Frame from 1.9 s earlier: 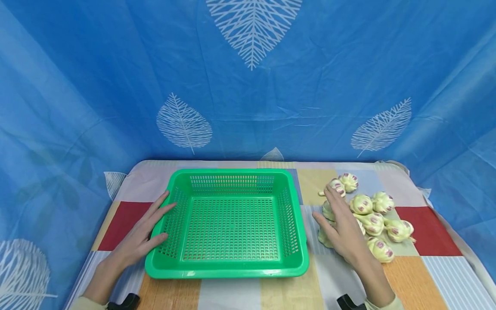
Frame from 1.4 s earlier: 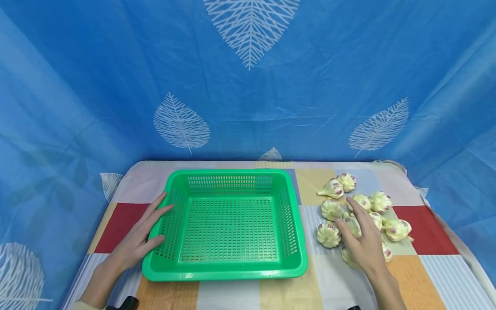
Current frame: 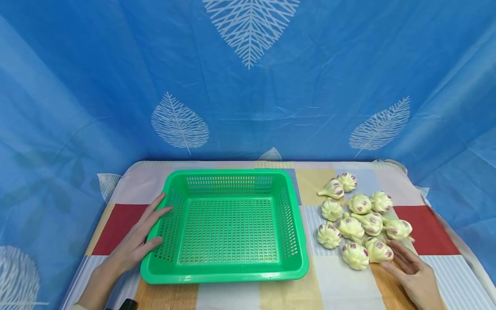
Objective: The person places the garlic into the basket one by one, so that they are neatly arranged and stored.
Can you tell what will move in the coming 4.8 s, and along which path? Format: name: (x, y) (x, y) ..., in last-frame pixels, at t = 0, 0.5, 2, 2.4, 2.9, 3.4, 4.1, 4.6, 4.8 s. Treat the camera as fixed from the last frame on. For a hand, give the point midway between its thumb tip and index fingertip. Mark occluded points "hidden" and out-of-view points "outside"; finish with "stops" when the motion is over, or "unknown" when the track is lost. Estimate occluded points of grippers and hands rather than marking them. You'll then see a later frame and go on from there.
white garlic bulb with purple streaks: (379, 251) (379, 250) (349, 230) (312, 221) (278, 205) (242, 199) (203, 208) (189, 212) (189, 207)
right hand: (390, 249) (381, 246) (354, 228) (314, 218) (276, 204) (239, 198) (198, 211) (183, 215) (184, 210)

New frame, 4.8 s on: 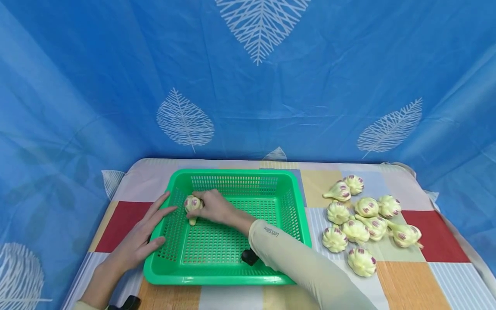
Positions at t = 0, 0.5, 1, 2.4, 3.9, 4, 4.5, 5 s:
right hand: (187, 208) (188, 205) (201, 203) (315, 211) unknown

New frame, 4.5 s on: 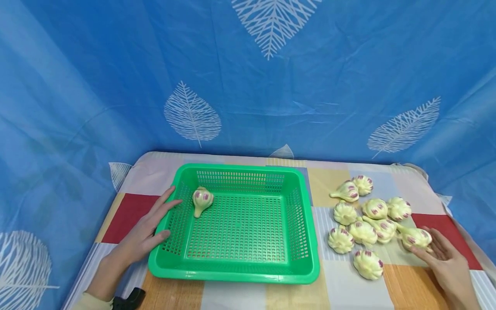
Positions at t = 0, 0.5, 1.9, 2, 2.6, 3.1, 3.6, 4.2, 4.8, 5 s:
white garlic bulb with purple streaks: (415, 239) (414, 238) (387, 215) (379, 214) (330, 216) (304, 218) (277, 211) (249, 200) (236, 203) (234, 200)
right hand: (427, 236) (419, 234) (390, 213) (382, 213) (332, 214) (306, 216) (277, 211) (248, 201) (233, 207) (232, 206)

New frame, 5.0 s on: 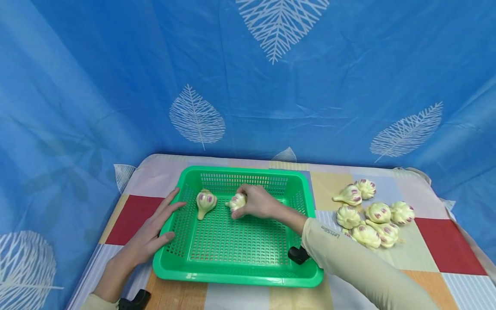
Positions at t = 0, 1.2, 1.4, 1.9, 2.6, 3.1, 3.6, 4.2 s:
white garlic bulb with purple streaks: (237, 202) (223, 203) stops
right hand: (235, 208) (221, 209) (220, 208) (222, 204) (243, 229) (264, 232) (286, 242) (326, 248)

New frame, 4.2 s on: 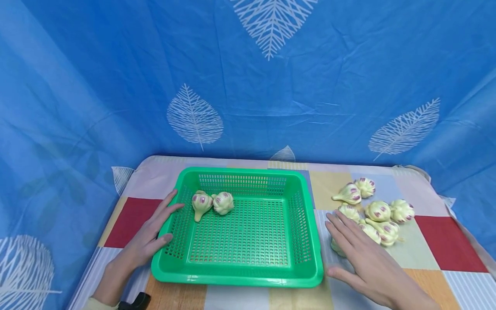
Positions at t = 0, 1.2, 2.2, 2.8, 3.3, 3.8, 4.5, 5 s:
white garlic bulb with purple streaks: (374, 263) (374, 263) (374, 263) (373, 264) (374, 267) (378, 267) (354, 248) (326, 236)
right hand: (326, 245) (393, 272) (377, 264) (380, 268) (381, 271) (386, 268) (362, 251) (332, 238)

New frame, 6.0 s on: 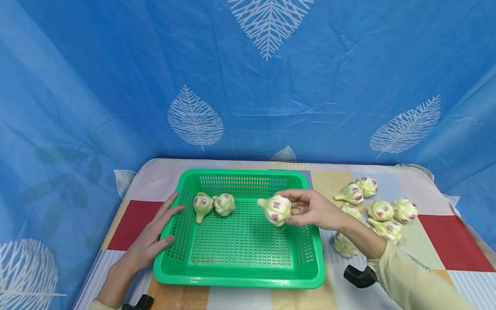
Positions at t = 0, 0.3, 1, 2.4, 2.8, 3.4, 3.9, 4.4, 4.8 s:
white garlic bulb with purple streaks: (277, 209) (264, 203) (247, 194) (241, 205) stops
right hand: (283, 209) (269, 202) (249, 194) (245, 207) (246, 203) (255, 198) (280, 219) (315, 235) (348, 244)

